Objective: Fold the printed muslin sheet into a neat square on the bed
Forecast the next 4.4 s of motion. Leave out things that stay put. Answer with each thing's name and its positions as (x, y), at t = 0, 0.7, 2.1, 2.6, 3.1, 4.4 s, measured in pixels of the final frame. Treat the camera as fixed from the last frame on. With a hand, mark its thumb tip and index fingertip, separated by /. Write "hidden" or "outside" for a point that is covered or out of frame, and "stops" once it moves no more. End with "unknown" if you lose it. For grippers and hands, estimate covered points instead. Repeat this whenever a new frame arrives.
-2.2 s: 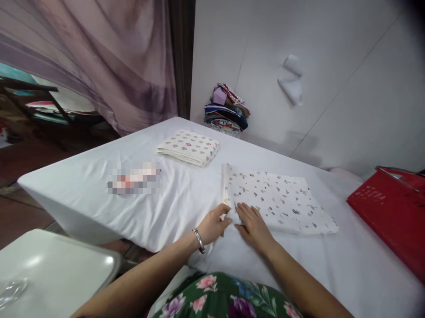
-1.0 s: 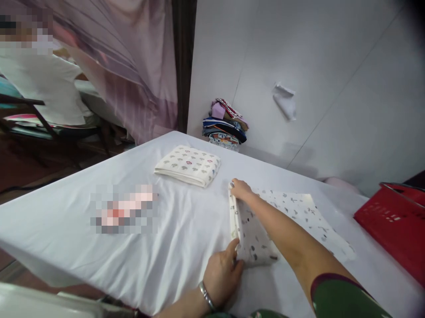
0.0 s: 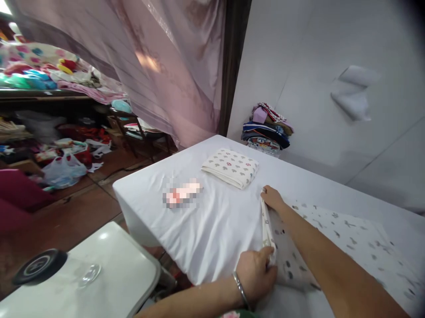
white muslin sheet with small scattered prints: (329, 245) (341, 249) (313, 234) (317, 238) (321, 239) (322, 242)
left hand: (273, 271)/(274, 252) (260, 213)/(261, 211) (268, 190)/(257, 185) (269, 188)/(259, 182) (283, 193)/(271, 180) (301, 211)/(292, 194)
right hand: (263, 194)/(262, 192) (290, 212)/(289, 204) outside outside outside (327, 212)/(326, 199)

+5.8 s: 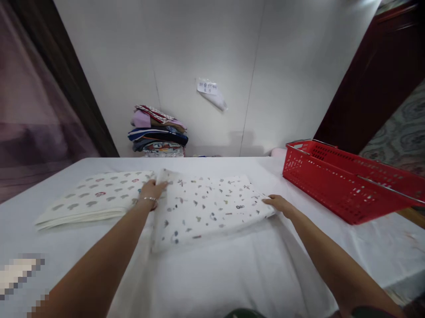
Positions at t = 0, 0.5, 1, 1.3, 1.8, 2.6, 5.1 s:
white muslin sheet with small scattered prints: (210, 203) (214, 205) (212, 210) (208, 214) (206, 214) (211, 207) (206, 211)
left hand: (167, 184)/(161, 186) (158, 219)/(153, 223) (165, 242)/(158, 242) (160, 251)/(158, 243) (158, 256)/(162, 245) (161, 255)/(163, 241) (174, 216)/(169, 208)
right hand: (262, 201)/(264, 201) (263, 205)/(265, 206) (261, 209)/(264, 202) (196, 246)/(192, 230) (166, 253)/(167, 231) (165, 208)/(166, 200) (268, 216)/(264, 211)

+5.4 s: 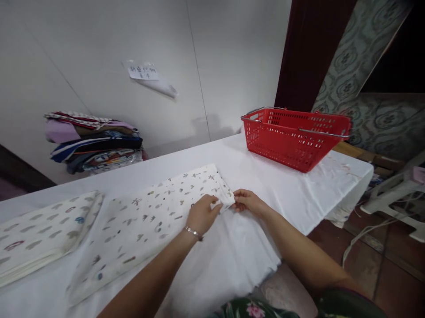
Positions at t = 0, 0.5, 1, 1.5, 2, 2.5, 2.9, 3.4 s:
left hand: (219, 203)/(217, 202) (231, 196)/(225, 204) (233, 193)/(227, 202) (232, 193)/(228, 203) (229, 198)/(225, 207) (231, 196)/(227, 205) (229, 195)/(227, 204) (224, 186)/(219, 187)

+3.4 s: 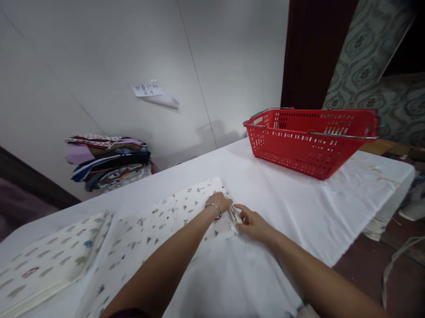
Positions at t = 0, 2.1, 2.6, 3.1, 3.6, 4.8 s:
white muslin sheet with small scattered prints: (170, 230) (182, 227) stops
left hand: (230, 201)/(225, 202) (218, 176)/(216, 181) (210, 180)/(211, 180) (210, 182)/(210, 180) stops

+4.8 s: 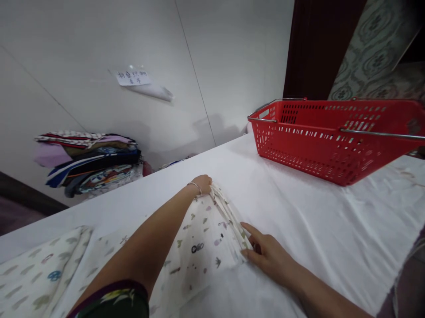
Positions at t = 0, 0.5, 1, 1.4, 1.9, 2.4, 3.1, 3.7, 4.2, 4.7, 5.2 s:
white muslin sheet with small scattered prints: (175, 253) (176, 252) (185, 242) (182, 243) (177, 242) (182, 244) (182, 244) (180, 245) (175, 245) (176, 249) (178, 250)
left hand: (207, 191)/(210, 189) (215, 186)/(213, 183) (217, 181)/(216, 178) (219, 184)/(213, 176) (212, 205)/(205, 192) (168, 226)/(162, 215) (134, 240)/(127, 232) (135, 231)/(126, 224) (124, 254)/(118, 239) outside/(81, 309) outside
right hand: (246, 251)/(239, 224) (247, 249)/(241, 222) (252, 234)/(250, 214) (252, 232)/(250, 214) (255, 231)/(252, 214) (254, 234)/(255, 218) (203, 208)/(206, 195) (196, 201)/(201, 187) (213, 212)/(215, 196) (236, 219)/(238, 204) (243, 224)/(252, 206)

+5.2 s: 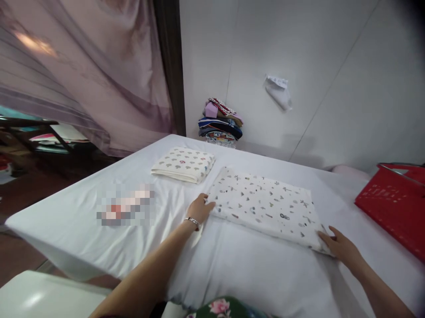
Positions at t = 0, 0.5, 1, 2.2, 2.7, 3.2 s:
white muslin sheet with small scattered prints: (266, 203) (257, 198) (258, 201) (235, 190) (239, 199) (238, 200)
left hand: (214, 202)/(209, 199) (209, 202)/(206, 191) (222, 196)/(219, 188) (215, 181)/(219, 190) (222, 197)/(220, 187) (223, 195)/(219, 185)
right hand: (318, 230)/(327, 227) (320, 223)/(318, 223) (323, 218)/(325, 213) (210, 204)/(209, 188) (232, 170)/(232, 173) (228, 169)/(232, 172)

